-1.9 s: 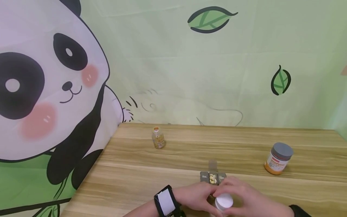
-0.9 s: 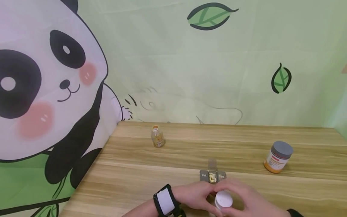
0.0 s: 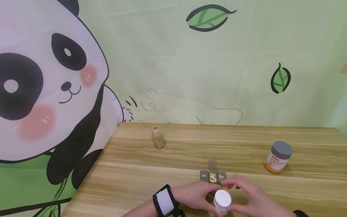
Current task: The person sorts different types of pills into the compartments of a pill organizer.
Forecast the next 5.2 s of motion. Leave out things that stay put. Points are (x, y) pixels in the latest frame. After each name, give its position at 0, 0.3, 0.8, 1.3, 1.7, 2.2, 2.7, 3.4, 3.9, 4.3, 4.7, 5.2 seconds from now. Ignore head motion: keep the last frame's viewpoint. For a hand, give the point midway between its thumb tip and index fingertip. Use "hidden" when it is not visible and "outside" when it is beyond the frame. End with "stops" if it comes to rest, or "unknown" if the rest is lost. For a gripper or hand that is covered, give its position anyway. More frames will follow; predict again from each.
white pill bottle with orange label: (222, 203) (222, 203) (221, 203) (221, 203) (225, 204) (251, 198) (279, 185) (290, 182) stops
left hand: (218, 197) (219, 196) (217, 195) (202, 177) unknown
right hand: (217, 190) (214, 193) (213, 192) (208, 193) (213, 196) (237, 188) (263, 175) (269, 163) (211, 162) (203, 157) (205, 160) (206, 172)

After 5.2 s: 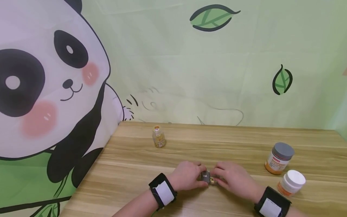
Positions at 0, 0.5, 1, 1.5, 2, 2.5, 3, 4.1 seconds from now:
left hand: (202, 173) (202, 172) (202, 172) (202, 172) (201, 173) (201, 172) (201, 171) (200, 156)
right hand: (207, 172) (208, 178) (208, 180) (206, 172) stops

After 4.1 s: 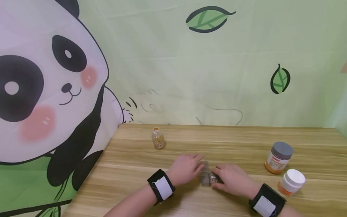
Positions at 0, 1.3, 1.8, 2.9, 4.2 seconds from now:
clear glass pill bottle: (158, 139) (158, 139) (160, 147) (207, 200) (221, 206)
gold bottle cap: (156, 130) (156, 130) (158, 139) (207, 192) (224, 201)
left hand: (199, 157) (160, 132) (164, 142) (209, 194) (219, 201)
right hand: (207, 174) (221, 171) (224, 174) (223, 181) (208, 193)

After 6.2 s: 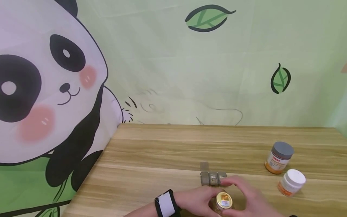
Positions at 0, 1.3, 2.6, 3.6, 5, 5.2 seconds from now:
clear glass pill bottle: (222, 206) (223, 206) (223, 206) (223, 206) (228, 197) (233, 182)
gold bottle cap: (224, 200) (230, 190) (249, 189) (245, 194) hidden hidden
left hand: (220, 201) (220, 201) (220, 201) (218, 195) (201, 165) (202, 167)
right hand: (215, 190) (217, 183) (237, 184) (231, 188) (217, 189) (220, 176)

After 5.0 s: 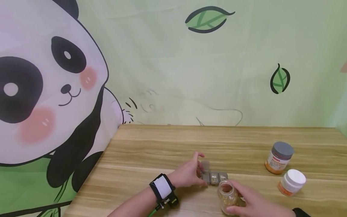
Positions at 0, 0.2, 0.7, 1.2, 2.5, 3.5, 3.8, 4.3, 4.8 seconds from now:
clear glass pill bottle: (229, 197) (233, 182) (228, 169) (216, 171) (215, 172) (233, 179) (228, 202) (223, 206) (224, 206)
right hand: (218, 189) (220, 176) (219, 164) (212, 167) (211, 167) (221, 173) (217, 193) (214, 200) (221, 195)

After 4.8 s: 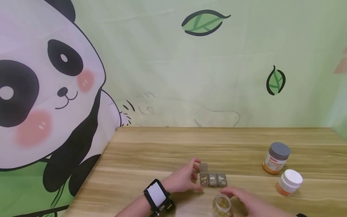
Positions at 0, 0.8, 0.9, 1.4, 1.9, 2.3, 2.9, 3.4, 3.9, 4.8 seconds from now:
gold bottle cap: (244, 196) (243, 196) (243, 196) (241, 195) (227, 193) (219, 201) (223, 201) stops
left hand: (199, 170) (220, 197) (220, 198) (220, 201) (218, 202) (216, 204) (219, 203) stops
right hand: (219, 196) (228, 188) (228, 190) (228, 190) (217, 189) (215, 197) (219, 197) (219, 197) (215, 196) (227, 192)

